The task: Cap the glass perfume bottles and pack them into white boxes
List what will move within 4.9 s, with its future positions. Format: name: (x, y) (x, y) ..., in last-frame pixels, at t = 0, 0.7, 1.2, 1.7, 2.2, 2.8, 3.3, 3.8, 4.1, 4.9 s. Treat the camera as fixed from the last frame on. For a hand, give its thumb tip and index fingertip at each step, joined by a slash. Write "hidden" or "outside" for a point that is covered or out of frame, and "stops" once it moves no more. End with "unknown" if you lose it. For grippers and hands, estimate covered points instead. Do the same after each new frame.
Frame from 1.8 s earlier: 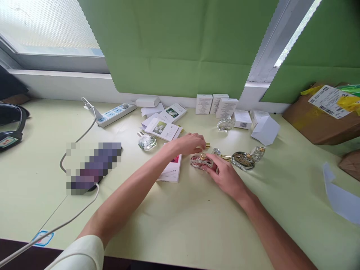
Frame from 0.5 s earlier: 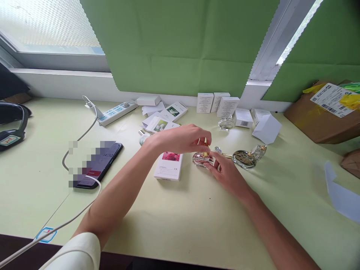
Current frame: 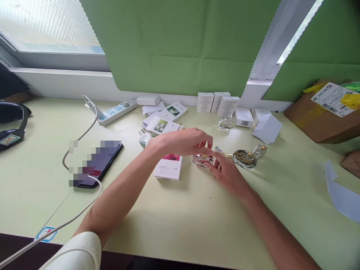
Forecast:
white perfume box with pink flower picture: (169, 165) (169, 165) (169, 165) (169, 165) (169, 165) (169, 165) (168, 163) (168, 167) (169, 167) (183, 157)
left hand: (214, 153)/(208, 153) (212, 148)/(206, 153) (212, 149)/(202, 152) (212, 151)/(199, 154) (211, 149)/(200, 152) (205, 142)/(196, 144) (188, 155)/(183, 146) (186, 156)/(188, 148) (190, 153)/(191, 149) (193, 140)/(196, 139)

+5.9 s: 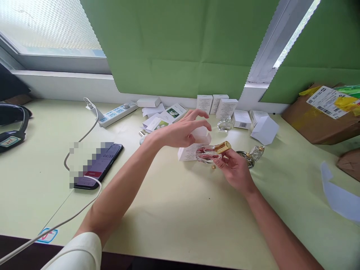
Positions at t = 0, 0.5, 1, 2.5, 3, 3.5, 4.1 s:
gold bottle cap: (223, 147) (230, 143) (225, 98) (208, 125) (208, 125) hidden hidden
round pink glass perfume bottle: (208, 154) (212, 151) (207, 115) (205, 135) stops
white perfume box with pink flower picture: (192, 148) (190, 148) (189, 148) (186, 156) (185, 155) (185, 161) (185, 161)
white folded cardboard insert: (340, 197) (340, 197) (340, 197) (340, 197) (319, 156) (283, 85) (202, 127)
left hand: (190, 137)/(210, 134) (189, 140)/(206, 143) (190, 142)/(199, 141) (180, 144)/(194, 141) (181, 140)/(188, 137) (223, 121)/(219, 107) (202, 134)/(206, 122)
right hand: (214, 158)/(211, 151) (219, 156)/(216, 148) (214, 119)/(211, 108) unknown

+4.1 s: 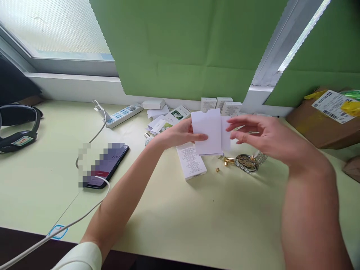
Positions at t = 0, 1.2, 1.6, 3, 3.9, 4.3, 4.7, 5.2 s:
white folded cardboard insert: (210, 132) (211, 143) (214, 141) (221, 128) (222, 135) (223, 133) (227, 124) (223, 128)
left hand: (208, 138)/(212, 126) (207, 146)/(216, 127) (210, 144)/(218, 121) (224, 157)/(233, 109) (225, 158)/(235, 110) (227, 158)/(237, 111) (207, 127)/(207, 114) (198, 160)/(193, 155)
right hand: (232, 134)/(226, 123) (227, 146)/(214, 128) (227, 136)/(210, 122) (226, 117)/(217, 110) (224, 119)/(217, 111) (223, 120)/(217, 109) (228, 115)/(229, 106) (223, 121)/(224, 108)

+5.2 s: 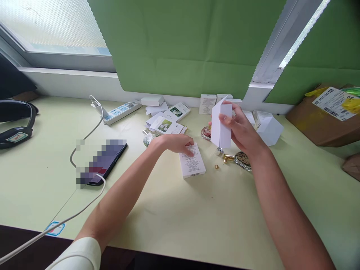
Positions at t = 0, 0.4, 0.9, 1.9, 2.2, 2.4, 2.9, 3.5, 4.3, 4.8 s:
white perfume box with pink flower picture: (192, 160) (190, 153) (193, 148) (202, 151) (203, 151) (201, 150) (196, 150) (197, 149) (197, 149) (192, 145)
white folded cardboard insert: (222, 124) (230, 117) (243, 111) (233, 121) (227, 116) (226, 116) (224, 119) (220, 120) (218, 122) (208, 121)
left hand: (196, 157)/(191, 152) (191, 151)/(198, 146) (186, 145)/(194, 143) (198, 145)/(213, 143) (200, 145)/(213, 143) (199, 145)/(211, 144) (202, 143)/(202, 139) (202, 143)/(216, 119) (204, 138)/(206, 128) (193, 132)/(200, 115)
right hand: (222, 116)/(223, 104) (232, 108)/(234, 98) (252, 98)/(245, 91) (240, 111)/(236, 90) (230, 102)/(235, 94) (228, 103)/(236, 98) (226, 106)/(239, 105) (220, 109)/(238, 105) (214, 113)/(236, 104) (214, 124)/(211, 112)

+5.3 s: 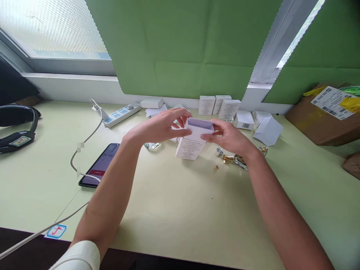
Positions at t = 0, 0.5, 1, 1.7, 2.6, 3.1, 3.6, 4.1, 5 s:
gold bottle cap: hidden hidden hidden (211, 126) (211, 126) (211, 127) (211, 127) (233, 99) (200, 124)
round pink glass perfume bottle: (212, 136) (212, 136) (212, 136) (212, 136) (212, 136) (209, 135) (210, 135) (215, 115) (191, 138)
white folded cardboard insert: (199, 129) (196, 136) (197, 135) (194, 141) (193, 140) (193, 140) (193, 140) (193, 140) hidden
left hand: (191, 131)/(191, 124) (190, 133)/(190, 132) (192, 132)/(199, 124) (190, 138)/(198, 134) (187, 134)/(190, 133) stops
right hand: (203, 139)/(200, 129) (199, 144)/(200, 136) (202, 136)/(198, 128) (201, 144)/(194, 136) (218, 122)/(214, 125) (210, 135)/(213, 123) (209, 135)/(211, 123) (223, 116)/(227, 98) (197, 136)/(196, 130)

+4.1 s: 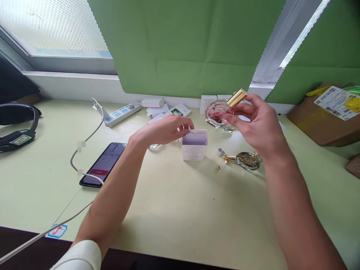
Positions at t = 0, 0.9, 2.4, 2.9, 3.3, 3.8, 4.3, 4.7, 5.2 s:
gold bottle cap: (237, 98) (203, 124) (191, 128) (189, 130) (190, 131) (189, 134) (189, 139) (192, 139) (193, 140)
round pink glass perfume bottle: (219, 115) (194, 138) (193, 137) (193, 138) (193, 138) (193, 139) (194, 140) hidden hidden
left hand: (189, 132)/(192, 132) (188, 131)/(192, 132) (191, 135)/(191, 131) (192, 136)/(189, 131) (190, 137)/(190, 132) (189, 135)/(192, 136) (180, 139)/(186, 144) (185, 139)/(184, 145) (184, 135)/(189, 135)
right hand: (226, 116)/(231, 97) (200, 136)/(198, 130) (194, 139)/(191, 132) (196, 143)/(197, 123) (194, 146)/(193, 126) (195, 146)/(193, 126) (194, 146)/(193, 125) (194, 146)/(193, 125) (197, 146)/(195, 126)

